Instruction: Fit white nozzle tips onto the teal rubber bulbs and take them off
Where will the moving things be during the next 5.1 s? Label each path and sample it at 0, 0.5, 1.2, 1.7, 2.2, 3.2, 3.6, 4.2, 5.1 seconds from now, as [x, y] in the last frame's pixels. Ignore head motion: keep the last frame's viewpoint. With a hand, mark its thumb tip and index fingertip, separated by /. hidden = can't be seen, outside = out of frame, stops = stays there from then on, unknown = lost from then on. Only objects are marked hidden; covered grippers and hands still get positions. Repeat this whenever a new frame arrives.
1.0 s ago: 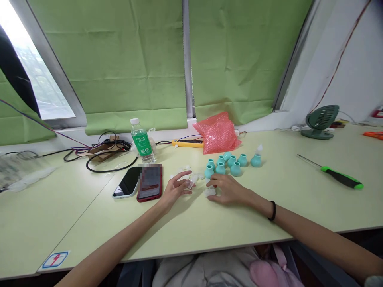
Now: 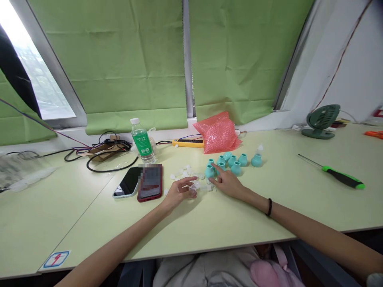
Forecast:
teal rubber bulb: [209, 171] [212, 173] [212, 172] [212, 176] [215, 189] [213, 198] [213, 199] [213, 199] [214, 191]
clear plastic nozzle tube: [194, 187] [198, 190] [200, 191] [196, 191] [198, 189] [201, 198] [203, 201] [204, 202] [202, 190]
left hand: [197, 191]/[198, 179] [196, 186]/[200, 185] [197, 188]/[200, 188] [199, 196]/[197, 188] [197, 190]/[200, 187] [201, 204]/[201, 199] [198, 205]/[203, 203] [200, 209]/[203, 208] [192, 190]/[199, 179]
right hand: [211, 178]/[211, 164] [213, 175]/[214, 171] [212, 178]/[213, 170] [212, 181]/[213, 172] [215, 193]/[208, 184] [212, 200]/[208, 197] [212, 205]/[209, 204] [213, 208]/[209, 203] [207, 201]/[209, 196]

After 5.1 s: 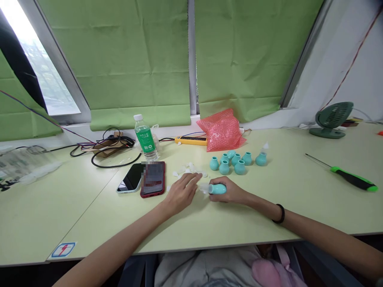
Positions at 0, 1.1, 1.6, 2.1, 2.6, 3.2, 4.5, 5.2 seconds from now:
teal rubber bulb: [218, 189] [218, 191] [219, 188] [217, 190] [217, 195] [218, 196] [220, 194] [240, 165]
clear plastic nozzle tube: [205, 188] [206, 191] [208, 187] [207, 189] [206, 193] [206, 197] [209, 195] [234, 156]
white nozzle tip: hidden [197, 183] [199, 185] [199, 186] [200, 191] [200, 195] [202, 194] [232, 150]
left hand: [195, 187]/[203, 176] [197, 186]/[200, 180] [199, 186]/[202, 183] [201, 190]/[203, 184] [199, 196]/[202, 189] [201, 200]/[204, 194] [204, 199]/[206, 191] [195, 188]/[200, 179]
right hand: [211, 199]/[213, 195] [213, 197]/[211, 191] [213, 191]/[213, 189] [211, 193]/[212, 191] [209, 201]/[211, 198] [210, 205]/[210, 201] [213, 205]/[208, 195] [232, 161]/[235, 158]

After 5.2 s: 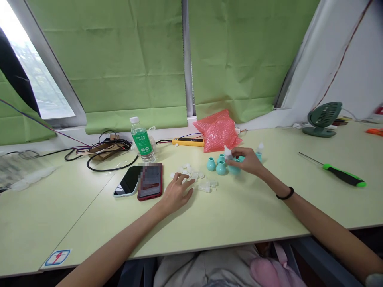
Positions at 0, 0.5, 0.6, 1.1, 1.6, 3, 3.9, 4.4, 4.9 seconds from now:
teal rubber bulb: [234, 165] [257, 159] [256, 160] [257, 165] stops
clear plastic nozzle tube: [229, 156] [256, 146] [255, 148] [257, 151] [259, 156] stops
white nozzle tip: [227, 151] [255, 138] [254, 143] [257, 147] [262, 151] stops
left hand: [192, 189]/[197, 181] [192, 190]/[193, 190] [192, 190]/[192, 190] [190, 190]/[195, 185] [191, 188]/[195, 185] [199, 192]/[201, 190] [198, 193]/[202, 188] stops
right hand: [228, 162]/[230, 158] [254, 147]/[258, 148] [252, 151]/[258, 152] [254, 152]/[259, 150] [211, 187]/[209, 176] [206, 187]/[206, 184] [205, 187]/[205, 190] [204, 188]/[199, 184] [205, 188]/[198, 186]

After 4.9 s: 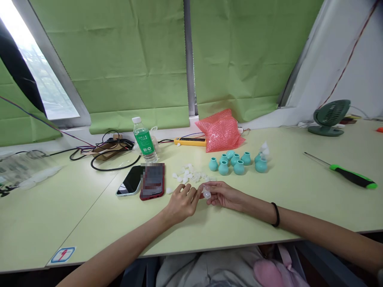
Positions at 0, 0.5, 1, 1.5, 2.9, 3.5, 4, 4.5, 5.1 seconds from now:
teal rubber bulb: [223, 168] [223, 168] [223, 168] [223, 168] [223, 168] [223, 169] [222, 170] [215, 183] [215, 190]
clear plastic nozzle tube: [206, 192] [207, 195] [202, 192] [200, 194] [199, 195] [198, 192] [195, 188] [198, 190] [199, 194]
left hand: [197, 195]/[202, 188] [200, 198]/[205, 195] [201, 192]/[206, 184] [204, 200]/[206, 194] [205, 200]/[205, 193] [204, 199]/[201, 187] [199, 191]/[198, 186] [200, 189]/[203, 185] [203, 194]/[205, 199]
right hand: [207, 188]/[200, 186] [206, 188]/[203, 189] [207, 197]/[204, 195] [206, 200]/[201, 197] [206, 200]/[200, 197] [224, 167]/[224, 158] [223, 173]/[222, 168] [215, 186]/[212, 181] [213, 195]/[209, 189]

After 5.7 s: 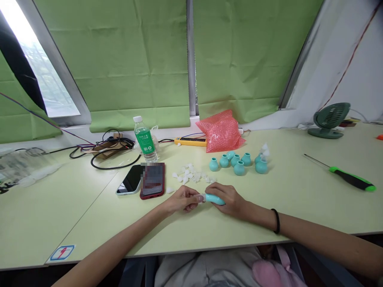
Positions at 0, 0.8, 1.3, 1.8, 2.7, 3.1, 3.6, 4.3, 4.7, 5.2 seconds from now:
teal rubber bulb: [215, 199] [217, 193] [216, 193] [226, 173] [222, 182] [222, 183] [220, 186] [220, 191] [220, 192] [226, 178]
clear plastic nozzle tube: [202, 198] [204, 199] [203, 197] [214, 167] [209, 178] [208, 181] [205, 186] [205, 191] [205, 193] [218, 174]
white nozzle tip: hidden hidden hidden hidden hidden hidden [196, 188] [198, 191] [198, 193] [215, 171]
left hand: [205, 198]/[201, 208] [205, 204]/[207, 197] [205, 202]/[208, 192] [193, 187]/[198, 177] [190, 188]/[191, 181] [186, 183]/[190, 180] [198, 191]/[196, 187] [200, 196]/[201, 194] [200, 198]/[201, 195] [201, 192]/[200, 177]
right hand: [214, 198]/[206, 195] [209, 205]/[206, 193] [209, 209]/[206, 194] [219, 169]/[216, 170] [214, 180]/[214, 181] [213, 186]/[212, 182] [213, 191]/[209, 184] [211, 197]/[208, 189] [211, 199]/[208, 190] [221, 181]/[217, 174]

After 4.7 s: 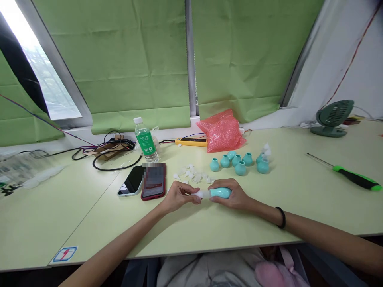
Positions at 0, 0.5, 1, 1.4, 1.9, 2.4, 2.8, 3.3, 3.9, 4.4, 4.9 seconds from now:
teal rubber bulb: [221, 193] [226, 179] [257, 171] stops
clear plastic nozzle tube: [206, 194] [219, 175] [258, 160] stops
white nozzle tip: [199, 194] [215, 172] [259, 155] [262, 157] stops
clear plastic nozzle tube: hidden hidden hidden hidden hidden [203, 182] [205, 185] [204, 188] stops
left hand: [201, 199]/[202, 196] [201, 193]/[201, 177] [198, 194]/[201, 191] [197, 194]/[201, 184] [191, 187]/[196, 181] [190, 189]/[196, 185] [194, 187]/[196, 177] [197, 187]/[200, 187] [196, 191]/[198, 188] [200, 192]/[202, 189] [201, 192]/[204, 188]
right hand: [212, 200]/[209, 191] [221, 181]/[218, 174] [256, 166]/[258, 152] [261, 158]/[271, 143] [209, 183]/[205, 179] [209, 186]/[206, 187] [211, 188]/[204, 186] [210, 191]/[204, 188] [210, 191]/[205, 188] [209, 191]/[203, 188] [207, 193]/[202, 188]

